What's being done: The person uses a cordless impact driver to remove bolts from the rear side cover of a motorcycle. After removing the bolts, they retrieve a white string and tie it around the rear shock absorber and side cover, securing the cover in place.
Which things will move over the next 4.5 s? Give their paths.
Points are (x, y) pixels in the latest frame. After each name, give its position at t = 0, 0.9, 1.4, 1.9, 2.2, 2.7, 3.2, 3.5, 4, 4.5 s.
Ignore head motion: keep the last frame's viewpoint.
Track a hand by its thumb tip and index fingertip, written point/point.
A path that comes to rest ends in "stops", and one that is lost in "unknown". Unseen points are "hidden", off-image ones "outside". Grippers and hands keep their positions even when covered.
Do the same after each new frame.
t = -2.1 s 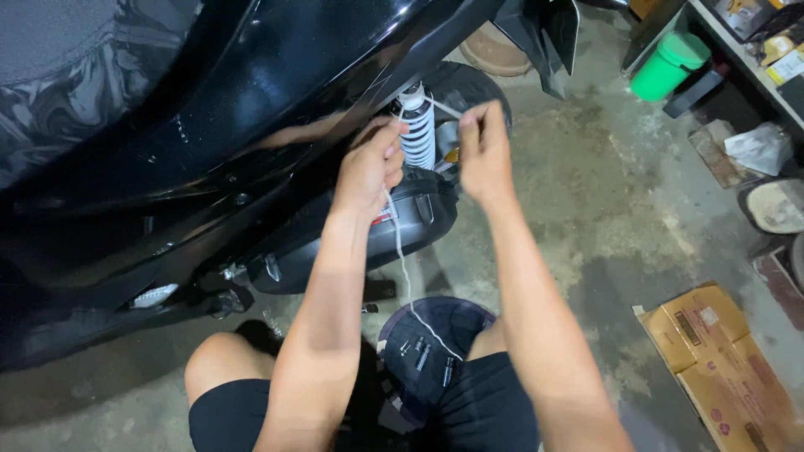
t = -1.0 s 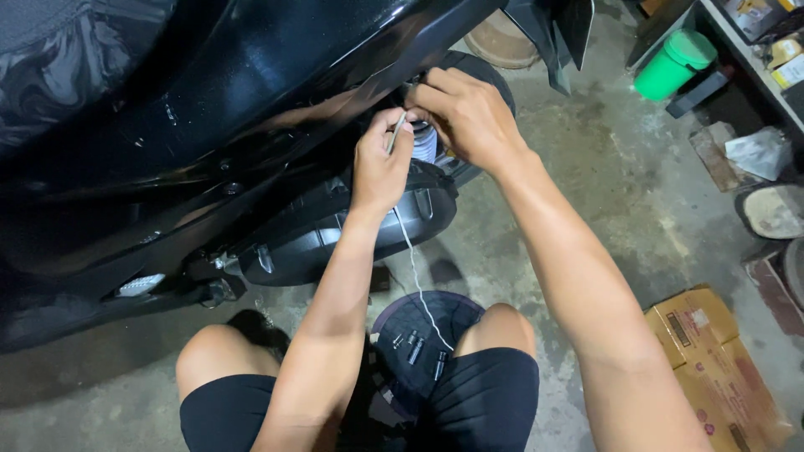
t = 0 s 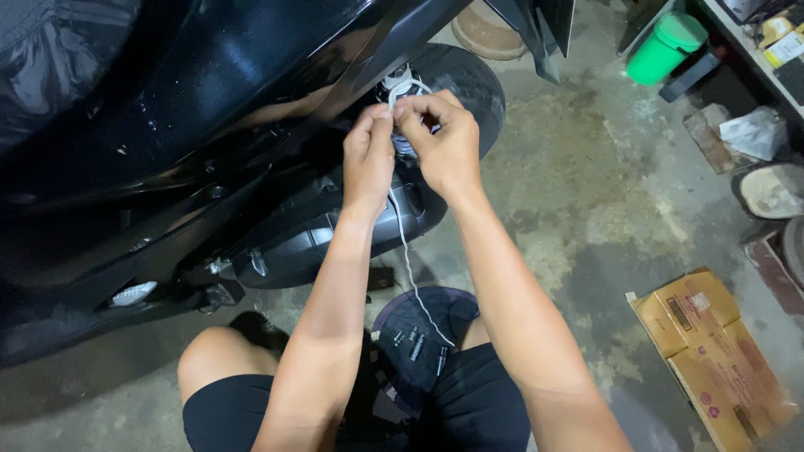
white string: (400, 223) (376, 232) (417, 160) (431, 185) (451, 186) (447, 203) (443, 172) stops
black plastic side cover with red and white sticker: (339, 232) (339, 232) (339, 232) (339, 232) (339, 232) (339, 232) (348, 214) (347, 207) (343, 207) (336, 204)
left hand: (386, 115)/(401, 113) (386, 141)/(390, 151) (413, 117)/(424, 118) (399, 83)/(417, 95) (386, 174)/(403, 186) (350, 284)/(346, 273) (367, 262)/(375, 250) (364, 258)/(385, 247) stops
right hand: (400, 116)/(401, 109) (431, 53)/(420, 64) (432, 174)/(415, 198) (433, 210)/(427, 240) (475, 203)/(455, 214) (467, 195)/(458, 195) (423, 156)/(423, 141) (419, 149)/(420, 127) (417, 132)/(414, 117) (415, 138)/(409, 129)

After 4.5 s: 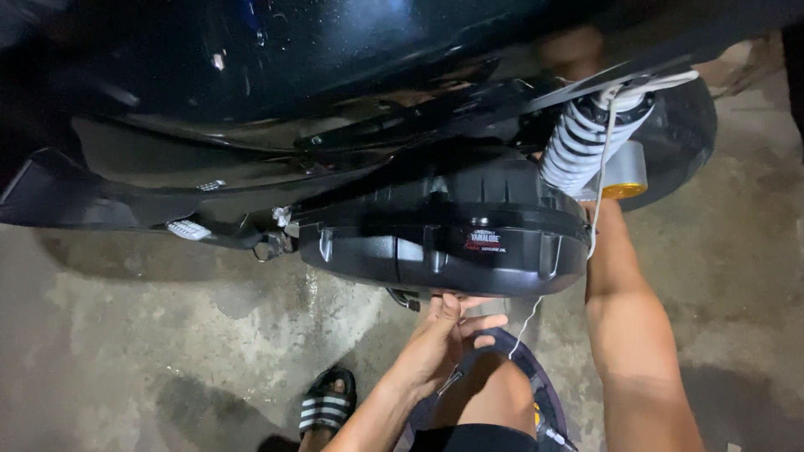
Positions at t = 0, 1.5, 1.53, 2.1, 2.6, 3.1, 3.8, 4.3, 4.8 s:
white string: (594, 226) (594, 226) (594, 226) (594, 226) (594, 226) (588, 244) (507, 378) (488, 365) (564, 189)
black plastic side cover with red and white sticker: (442, 235) (436, 232) (437, 234) (442, 233) (435, 238) (409, 269) (436, 297) (427, 332) (414, 353)
left hand: (447, 292)/(470, 287) (448, 290)/(469, 284) (449, 293)/(469, 282) (448, 291)/(471, 284) (444, 296)/(470, 285) (416, 287)/(474, 260) (343, 303)/(450, 270) (336, 304)/(448, 269) (313, 317)/(423, 268)
right hand: (547, 154)/(543, 141) (549, 138)/(545, 128) (548, 138)/(545, 129) (548, 140)/(545, 132) (558, 133)/(555, 128) (590, 267)/(569, 254) (550, 237)/(546, 230) (439, 267)/(441, 259) (534, 262)/(533, 252)

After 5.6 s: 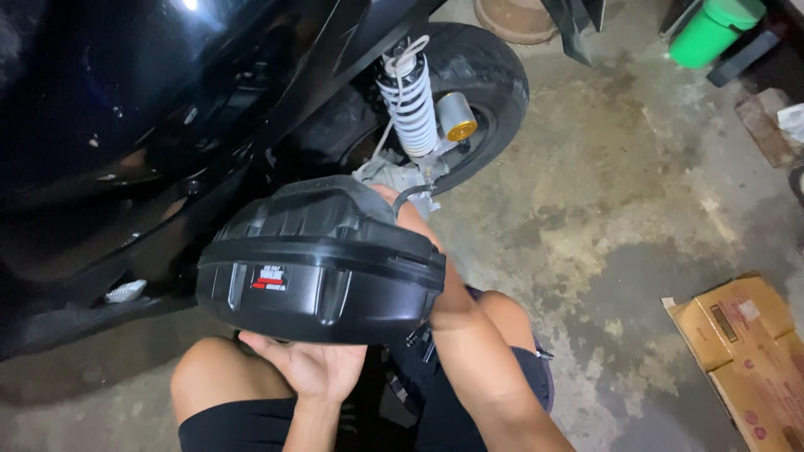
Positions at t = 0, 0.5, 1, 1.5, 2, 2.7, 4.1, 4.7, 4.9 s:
white string: (383, 138) (370, 119) (315, 89) (337, 225) (373, 125) (369, 68) (318, 108) (320, 111) (324, 112)
black plastic side cover with red and white sticker: (322, 274) (336, 227) (326, 203) (296, 228) (316, 221) (329, 209) (354, 197) (348, 199) (344, 199)
left hand: (242, 335)/(307, 269) (282, 299)/(347, 240) (283, 275)/(372, 245) (345, 274)/(357, 270) (357, 145)/(350, 148) (357, 117)/(352, 134) (361, 124)/(351, 119) (361, 130)/(354, 129) (349, 128)/(346, 132)
right hand: (372, 205)/(363, 208) (399, 302)/(396, 294) (376, 263)/(359, 241) (344, 157)/(363, 137) (422, 102)/(429, 95) (432, 75)/(434, 76) (334, 281)/(325, 281) (351, 275)/(344, 273) (355, 269)/(347, 267)

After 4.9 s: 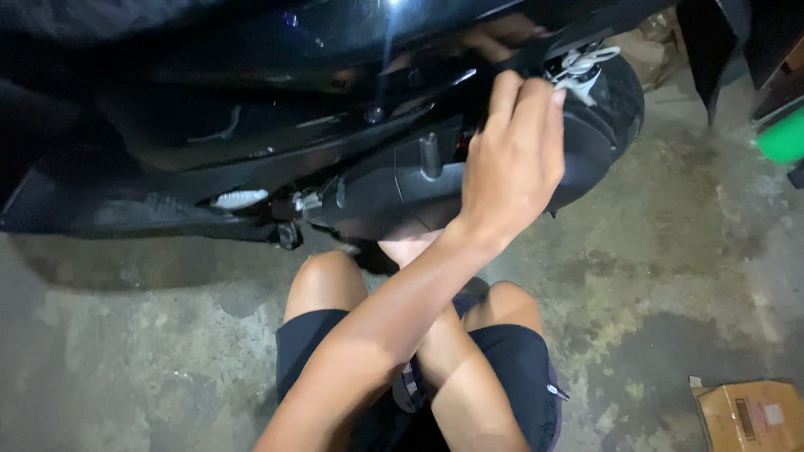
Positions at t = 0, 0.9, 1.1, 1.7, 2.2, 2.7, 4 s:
white string: (578, 73) (508, 176) (573, 176) (553, 273) (558, 246) (502, 257) (543, 280)
black plastic side cover with red and white sticker: (452, 176) (468, 171) (471, 170) (496, 184) (481, 185) (451, 175) (453, 167)
left hand: (558, 100)/(548, 103) (482, 186)/(486, 185) (518, 207)/(511, 192) (512, 230)/(547, 180) (505, 231)/(506, 169) (423, 234)/(400, 212) (331, 191)/(359, 167)
right hand: (413, 249)/(405, 245) (522, 195)/(538, 141) (559, 247)/(553, 239) (505, 407)/(500, 398) (582, 292)/(589, 271) (573, 194)/(534, 174) (502, 203)/(506, 196)

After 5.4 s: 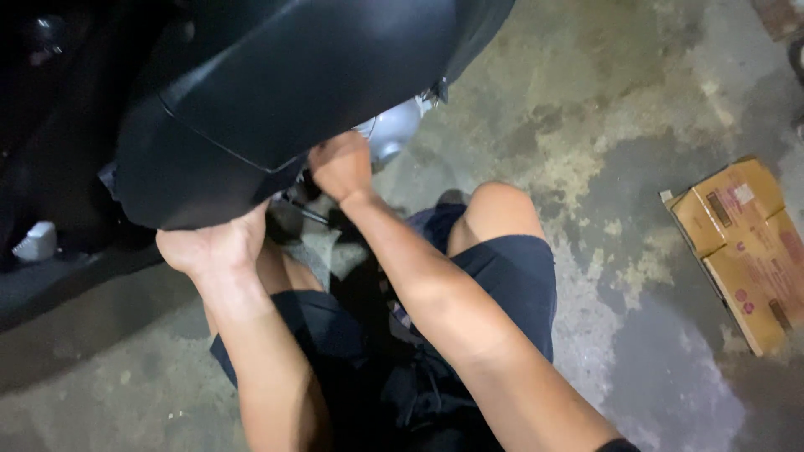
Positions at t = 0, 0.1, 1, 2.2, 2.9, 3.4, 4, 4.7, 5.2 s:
white string: (373, 126) (380, 116) hidden outside outside outside outside outside outside
black plastic side cover with red and white sticker: (289, 88) (291, 83) (313, 72) (301, 78) (318, 87) (318, 87) (318, 87) (313, 79) (303, 86)
left hand: (159, 183)/(181, 127) (159, 181)/(183, 126) (168, 176)/(192, 118) outside outside outside outside (232, 191)/(291, 144) (202, 179)/(259, 139)
right hand: (316, 136)/(313, 122) (330, 123)/(324, 100) (345, 164)/(343, 157) outside outside outside outside outside/(496, 44) (454, 86)/(466, 145)

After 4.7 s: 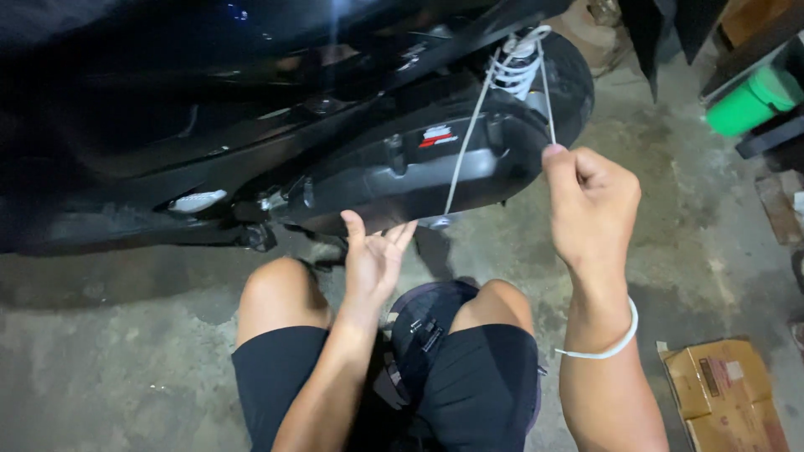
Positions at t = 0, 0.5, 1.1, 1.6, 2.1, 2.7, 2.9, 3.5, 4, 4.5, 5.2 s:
white string: (545, 94) (532, 120) (498, 134) (508, 118) (485, 129) (487, 114) (487, 111) (485, 107) (466, 174) (471, 151) (473, 155)
left hand: (342, 214)/(387, 197) (337, 201)/(371, 187) (369, 234)/(393, 231) (497, 141)/(486, 148) (479, 111)/(463, 120) (432, 97)/(433, 79) (433, 93)/(432, 78) (466, 87)/(464, 90) (512, 34)/(497, 56) (498, 66)/(482, 41) (497, 61)/(496, 40)
right hand: (550, 152)/(557, 190) (522, 202)/(518, 240) (469, 189)/(463, 221) (467, 209)/(467, 242) (594, 261)/(578, 259) (504, 72)/(527, 14) (493, 68)/(496, 32) (498, 32)/(498, 15) (496, 27)/(501, 8) (499, 40)/(499, 15) (572, 42)/(585, 59)

